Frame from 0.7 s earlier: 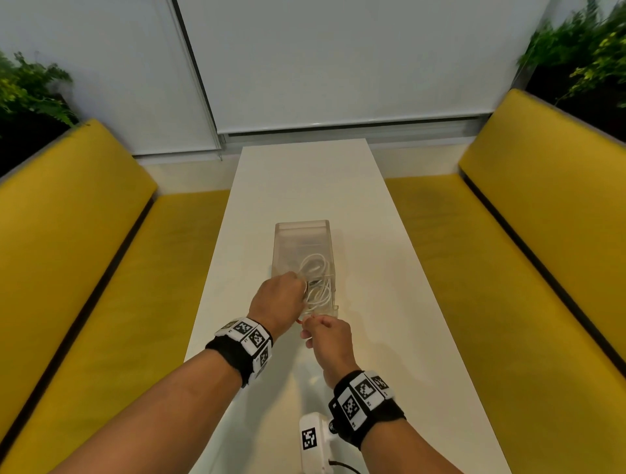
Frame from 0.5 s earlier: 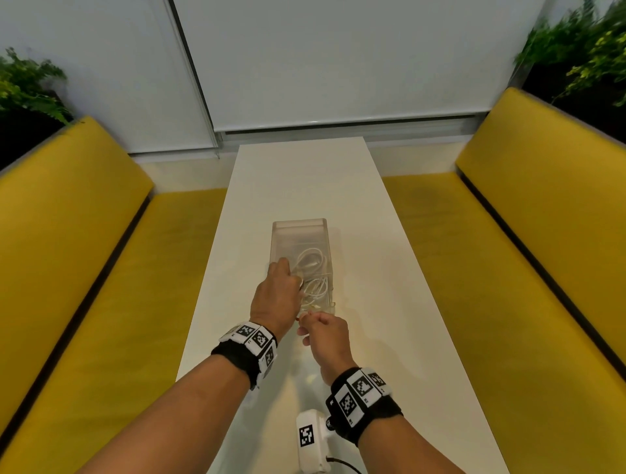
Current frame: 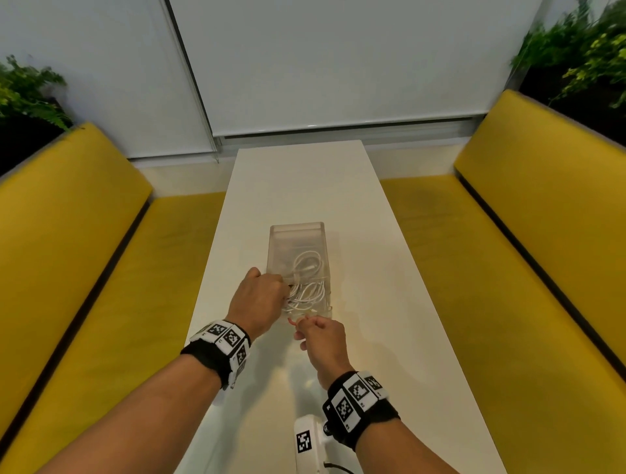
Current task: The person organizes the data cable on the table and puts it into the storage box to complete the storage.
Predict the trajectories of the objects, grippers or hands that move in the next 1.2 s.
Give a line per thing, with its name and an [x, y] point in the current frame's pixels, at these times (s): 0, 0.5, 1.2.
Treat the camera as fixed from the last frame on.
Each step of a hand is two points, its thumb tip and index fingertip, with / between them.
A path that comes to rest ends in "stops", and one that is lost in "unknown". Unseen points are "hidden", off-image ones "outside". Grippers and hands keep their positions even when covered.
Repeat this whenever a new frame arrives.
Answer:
left hand: [280, 298]/[283, 307] [281, 302]/[285, 303] [298, 300]/[297, 302]

